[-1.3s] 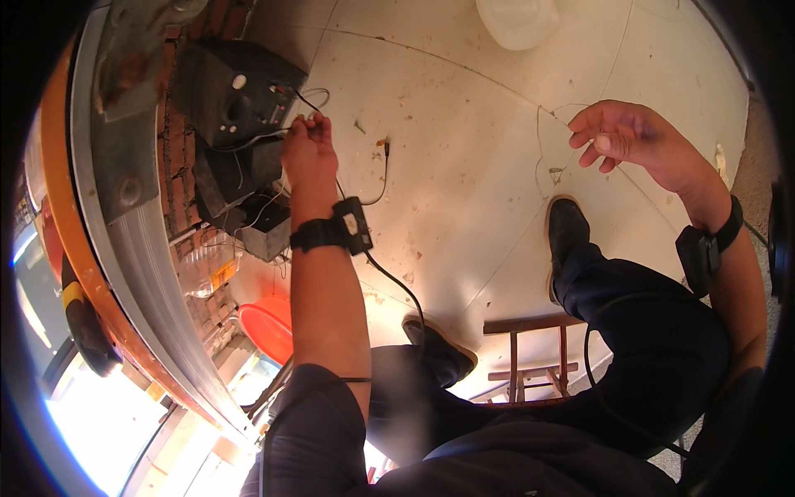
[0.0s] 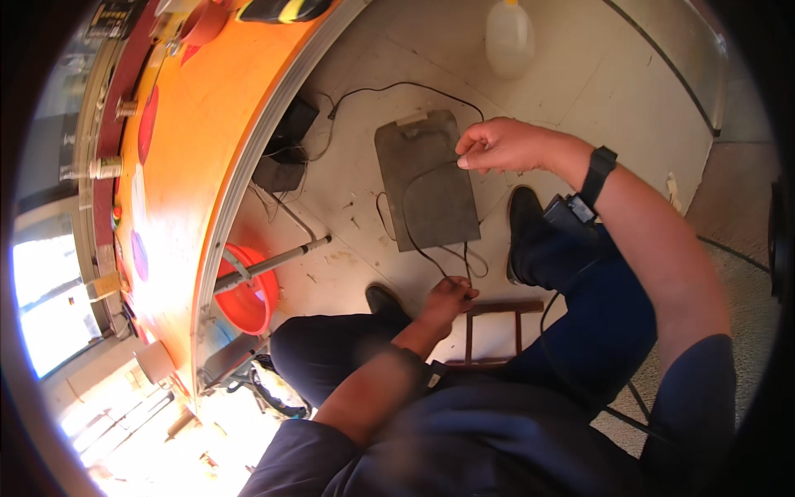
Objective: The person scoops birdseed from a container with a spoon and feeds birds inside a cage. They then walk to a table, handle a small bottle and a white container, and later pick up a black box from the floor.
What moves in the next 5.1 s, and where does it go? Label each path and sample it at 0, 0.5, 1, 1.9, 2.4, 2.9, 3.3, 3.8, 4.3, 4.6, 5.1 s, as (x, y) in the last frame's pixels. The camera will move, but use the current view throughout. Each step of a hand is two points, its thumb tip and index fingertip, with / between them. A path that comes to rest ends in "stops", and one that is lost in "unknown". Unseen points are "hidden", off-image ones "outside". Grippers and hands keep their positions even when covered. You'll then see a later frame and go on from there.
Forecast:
black speaker box with silver panel: (427, 181) (427, 181) (427, 181) (430, 209) (386, 326) (125, 420) (75, 356) (70, 286) (85, 256) (63, 265) (61, 260)
thin black cable: (406, 199) (458, 267) (431, 260) stops
left hand: (469, 287)/(470, 284) (446, 268)/(448, 263) (403, 252)/(403, 250) (407, 224)/(406, 220) (370, 413)/(358, 351) (200, 496)/(211, 424) (105, 382)/(131, 341) (90, 302)/(126, 288) (99, 292)/(139, 281) (84, 280)/(107, 262) (76, 273)/(94, 249)
right hand: (460, 163)/(464, 157) (457, 160)/(460, 147) (476, 171)/(482, 175) (487, 171)/(456, 191) (544, 277)/(485, 288) (237, 392)/(264, 347) (73, 219)/(108, 260) (94, 166)/(110, 206) (119, 151)/(148, 171) (78, 147)/(105, 154) (75, 155)/(107, 142)

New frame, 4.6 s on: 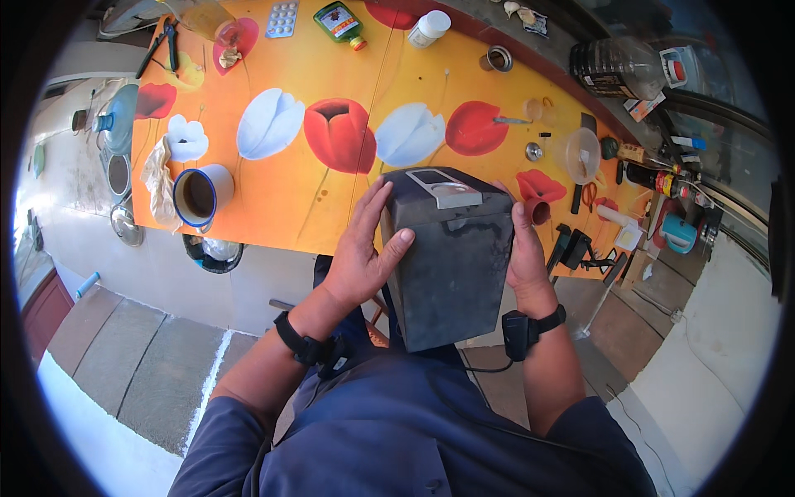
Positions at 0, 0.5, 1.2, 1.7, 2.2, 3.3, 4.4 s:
black speaker box with silver panel: (447, 255) (448, 251) (447, 250) (448, 250) (445, 249) (460, 249) (441, 230)
left hand: (410, 237)/(389, 191) (414, 226)/(408, 187) (412, 223)/(407, 188) (444, 221)/(424, 184) (443, 217)/(426, 184) (427, 266)/(391, 208) (335, 356)/(317, 343)
right hand: (516, 204)/(491, 189) (513, 205)/(499, 187) (509, 203)/(494, 184) (504, 205)/(497, 187) (500, 206)/(495, 190) (536, 207)/(515, 204) (504, 166)/(494, 161)

